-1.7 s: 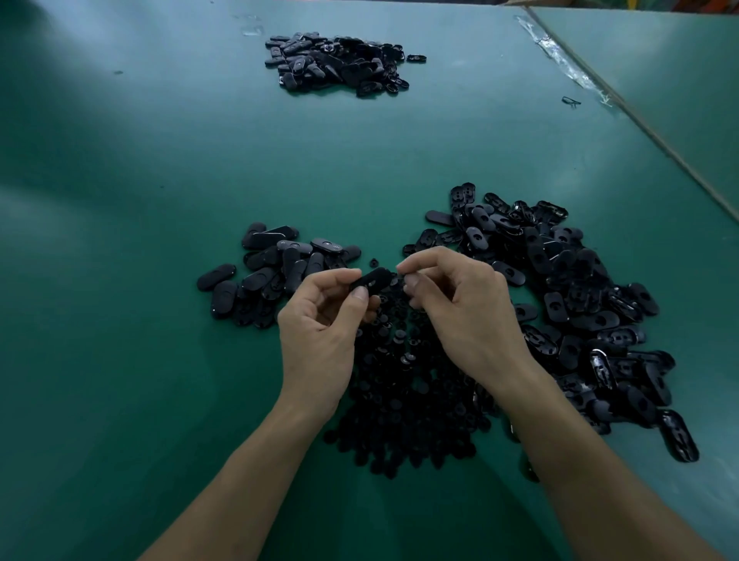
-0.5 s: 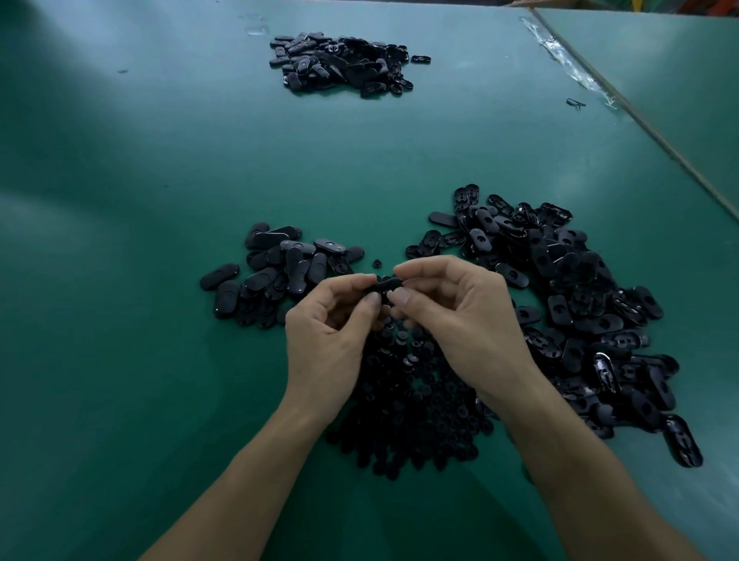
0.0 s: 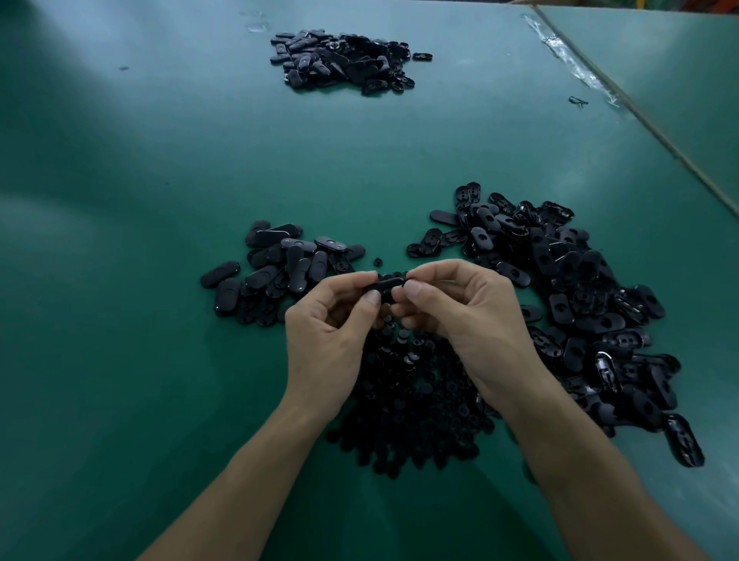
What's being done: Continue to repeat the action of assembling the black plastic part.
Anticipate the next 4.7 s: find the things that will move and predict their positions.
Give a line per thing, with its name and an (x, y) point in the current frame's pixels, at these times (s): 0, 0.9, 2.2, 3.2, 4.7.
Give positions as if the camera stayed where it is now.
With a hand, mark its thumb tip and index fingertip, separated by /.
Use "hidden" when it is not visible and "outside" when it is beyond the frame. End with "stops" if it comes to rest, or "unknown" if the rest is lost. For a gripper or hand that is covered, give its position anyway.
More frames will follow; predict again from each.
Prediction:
black oval plastic part: (432, 239) (432, 239) (432, 239) (432, 239) (407, 246)
left hand: (373, 292)/(378, 276) (388, 301)/(390, 280) (382, 296)/(385, 282) (391, 305)/(388, 281) (361, 285)/(342, 250)
right hand: (406, 287)/(407, 280) (403, 287)/(397, 293) (395, 302)/(383, 286) (400, 300)/(400, 295) (420, 234)/(407, 230)

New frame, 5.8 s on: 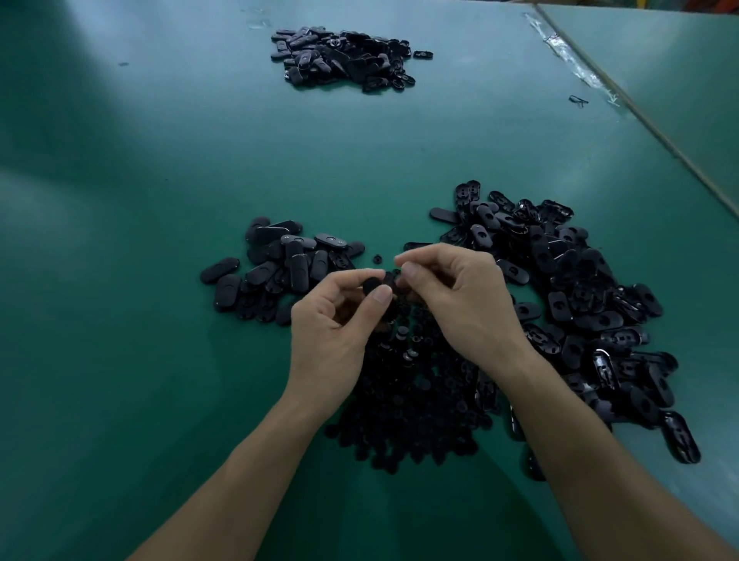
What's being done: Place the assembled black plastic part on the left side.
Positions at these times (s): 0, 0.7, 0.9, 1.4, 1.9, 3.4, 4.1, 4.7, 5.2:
black oval plastic part: (380, 286) (379, 285) (374, 281) (365, 274) (366, 270) (389, 290) (383, 291) (377, 291) hidden
left hand: (385, 287)/(384, 274) (365, 278)/(364, 271) (360, 277)/(352, 270) (347, 275)/(353, 263) (360, 280)/(356, 263) (388, 301)/(392, 281) (387, 298)/(388, 286) (379, 295)/(381, 280) (380, 294)/(386, 278)
right hand: (405, 268)/(393, 262) (395, 304)/(398, 311) (399, 293)/(404, 306) (390, 313)/(396, 318) (409, 287)/(395, 280) (400, 289)/(412, 286) (390, 297)/(370, 287) (393, 290)/(378, 279) (394, 286)/(379, 282)

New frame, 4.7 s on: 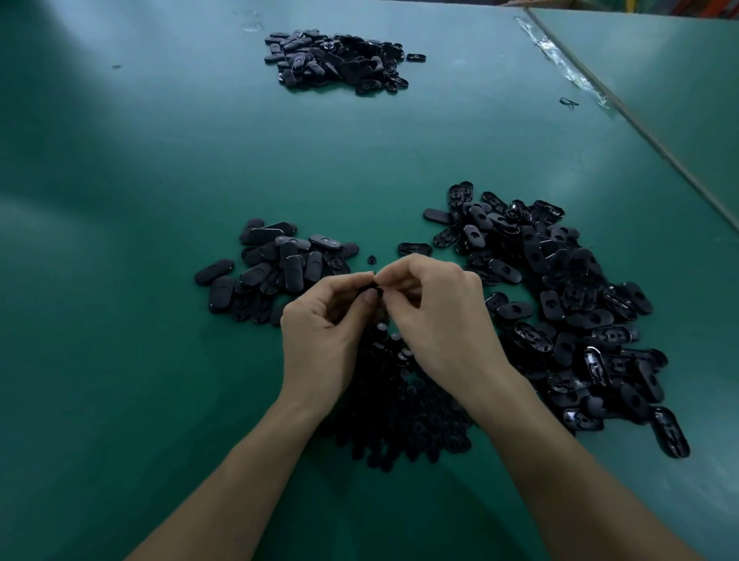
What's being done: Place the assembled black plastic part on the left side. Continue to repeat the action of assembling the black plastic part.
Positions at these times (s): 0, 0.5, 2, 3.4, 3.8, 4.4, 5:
black oval plastic part: (372, 290) hidden (370, 288) (318, 260) stops
black oval plastic part: (415, 249) (415, 249) (415, 249) (411, 247) (399, 245) (374, 281) (379, 275)
left hand: (374, 295)/(376, 279) (375, 293)/(380, 278) (379, 295)/(371, 279) (333, 278)/(309, 246) (351, 281)/(319, 234) (358, 278)/(364, 268) (366, 282)/(366, 278)
right hand: (388, 289)/(373, 279) (389, 285)/(374, 282) (386, 287)/(380, 277) (419, 245)/(415, 232) (408, 238)/(400, 242) (383, 282)/(377, 275) (377, 296)/(380, 304)

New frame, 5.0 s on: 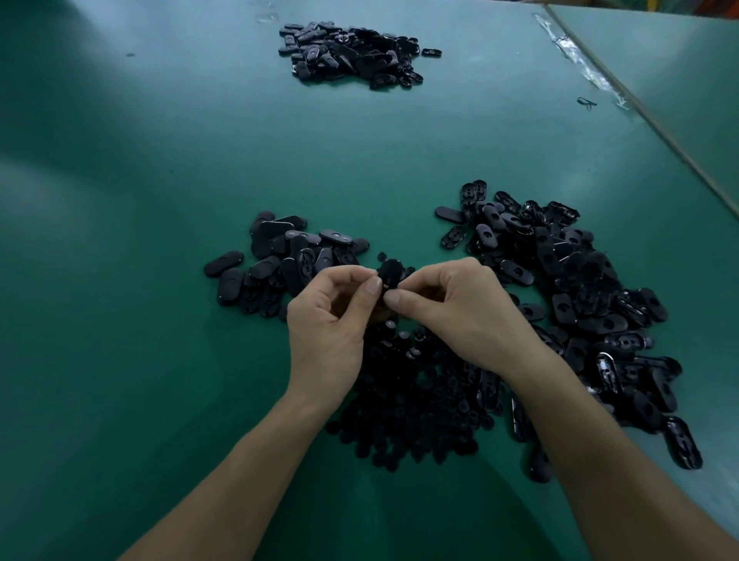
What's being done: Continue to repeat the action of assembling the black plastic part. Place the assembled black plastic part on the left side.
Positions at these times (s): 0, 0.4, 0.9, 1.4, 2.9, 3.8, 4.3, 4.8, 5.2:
black oval plastic part: (390, 274) (359, 268) (377, 273) (382, 280) (384, 286) (391, 291) (374, 284) (307, 254) (305, 250)
black oval plastic part: (454, 237) (454, 237) (454, 237) (454, 237) (454, 237) (454, 237) (434, 246) (414, 255) (399, 261)
left hand: (375, 281)/(376, 277) (358, 277)/(358, 256) (365, 278)/(367, 259) (372, 285)/(376, 263) (385, 293)/(383, 279) (393, 296)/(392, 278) (370, 285)/(371, 272) (341, 278)/(285, 242) (367, 277)/(348, 242)
right hand: (387, 295)/(389, 303) (381, 325)/(386, 318) (408, 282)/(404, 273) (408, 278)/(398, 271) (405, 288)/(391, 269) (402, 290)/(399, 287) (421, 252)/(410, 233) (447, 240)/(432, 236) (414, 251)/(413, 235)

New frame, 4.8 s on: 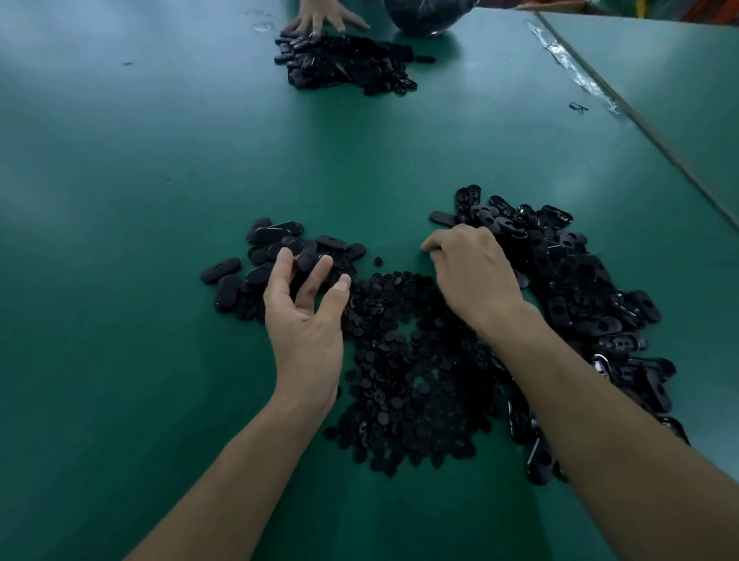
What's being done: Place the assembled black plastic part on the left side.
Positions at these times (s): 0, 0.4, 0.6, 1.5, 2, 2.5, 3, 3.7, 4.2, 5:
black oval plastic part: (411, 259) (396, 265) (384, 274) (351, 271) (361, 269) (374, 279) (375, 284) (379, 287) stops
left hand: (340, 282)/(284, 247) (365, 280)/(346, 247) (377, 285)/(375, 270) (350, 278)/(359, 266) (347, 279)/(351, 263) (362, 285)/(366, 263) (369, 291)/(373, 268) (375, 297)/(381, 274) (378, 299)/(381, 281) (379, 295)/(378, 276)
right hand: (443, 243)/(428, 239) (411, 255)/(409, 239) (400, 268)/(397, 258) (392, 297)/(388, 290) (379, 302)/(373, 297) (395, 281)/(395, 275) (389, 280)/(386, 270) (390, 291)/(387, 285) (388, 294)/(376, 285) (393, 293)/(384, 279)

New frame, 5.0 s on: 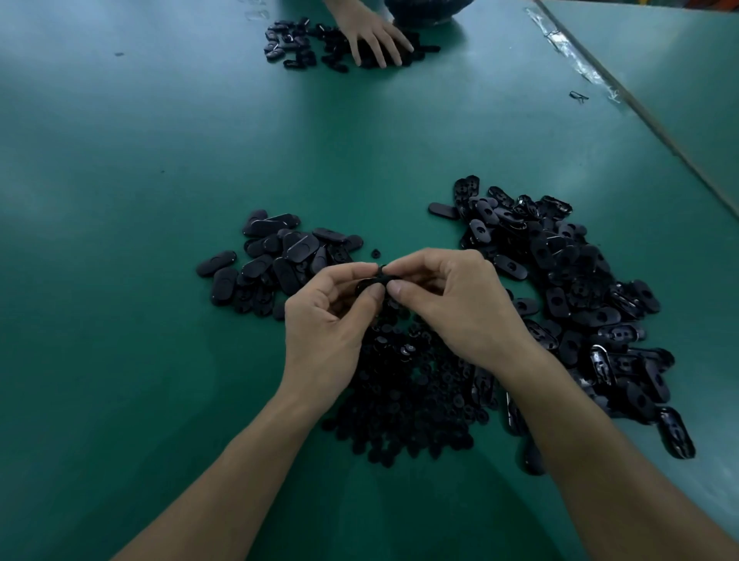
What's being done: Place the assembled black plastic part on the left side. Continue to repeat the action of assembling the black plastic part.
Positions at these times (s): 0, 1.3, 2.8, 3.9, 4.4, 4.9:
black oval plastic part: (375, 285) (376, 287) (305, 254) stops
black oval plastic part: hidden hidden (380, 275) (366, 266) (368, 272) (375, 277)
left hand: (376, 287)/(375, 268) (381, 289)/(377, 271) (373, 277)/(375, 267) (351, 273)/(357, 259) (357, 277)/(358, 258) (368, 285)/(372, 264)
right hand: (391, 285)/(382, 271) (391, 286)/(386, 278) (389, 282)/(378, 258) (387, 308)/(384, 294) (405, 273)/(406, 274) (385, 283)/(385, 279)

